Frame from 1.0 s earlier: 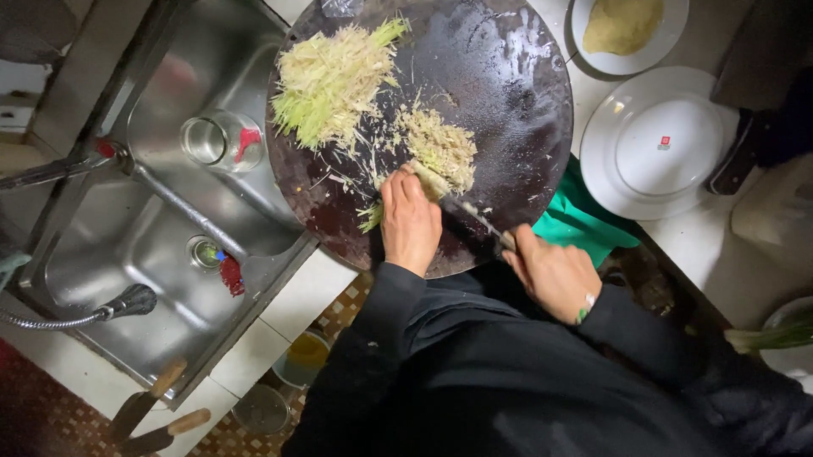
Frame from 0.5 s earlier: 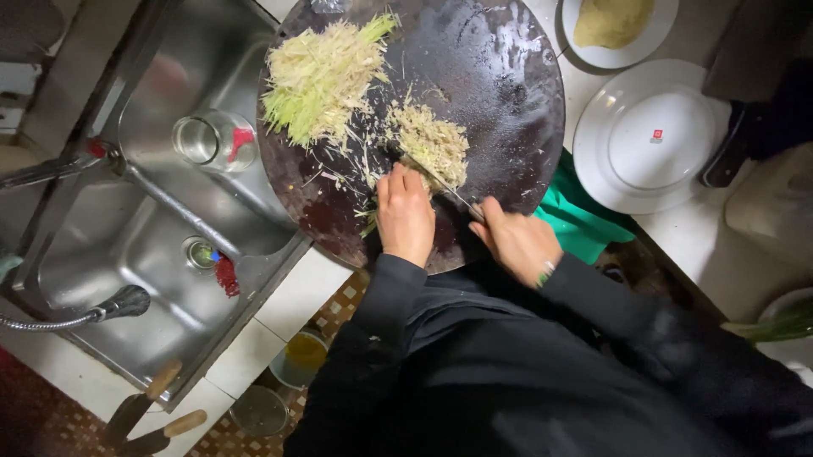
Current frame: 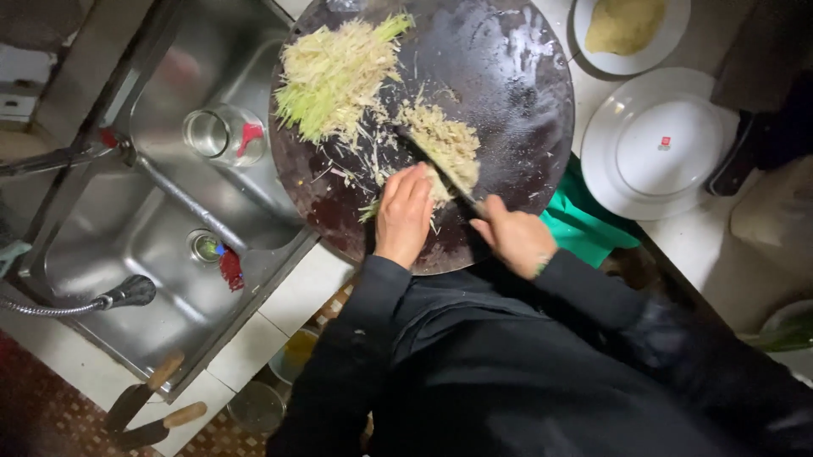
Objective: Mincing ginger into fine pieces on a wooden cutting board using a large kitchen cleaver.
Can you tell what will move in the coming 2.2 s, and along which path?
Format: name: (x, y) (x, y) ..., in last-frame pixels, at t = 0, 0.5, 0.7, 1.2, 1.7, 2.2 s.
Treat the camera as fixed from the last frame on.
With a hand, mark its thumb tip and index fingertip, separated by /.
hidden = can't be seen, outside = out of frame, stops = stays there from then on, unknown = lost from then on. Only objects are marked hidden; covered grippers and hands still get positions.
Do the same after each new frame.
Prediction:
left hand: (429, 199)/(426, 182) (426, 193)/(425, 183) (425, 191)/(423, 185) (422, 195)/(421, 187) (444, 204)/(417, 176) (418, 197)/(398, 164)
right hand: (476, 226)/(488, 216) (482, 237)/(493, 227) (484, 229)/(495, 223) (485, 233)/(498, 225) (473, 216)/(484, 204) (494, 229)/(508, 220)

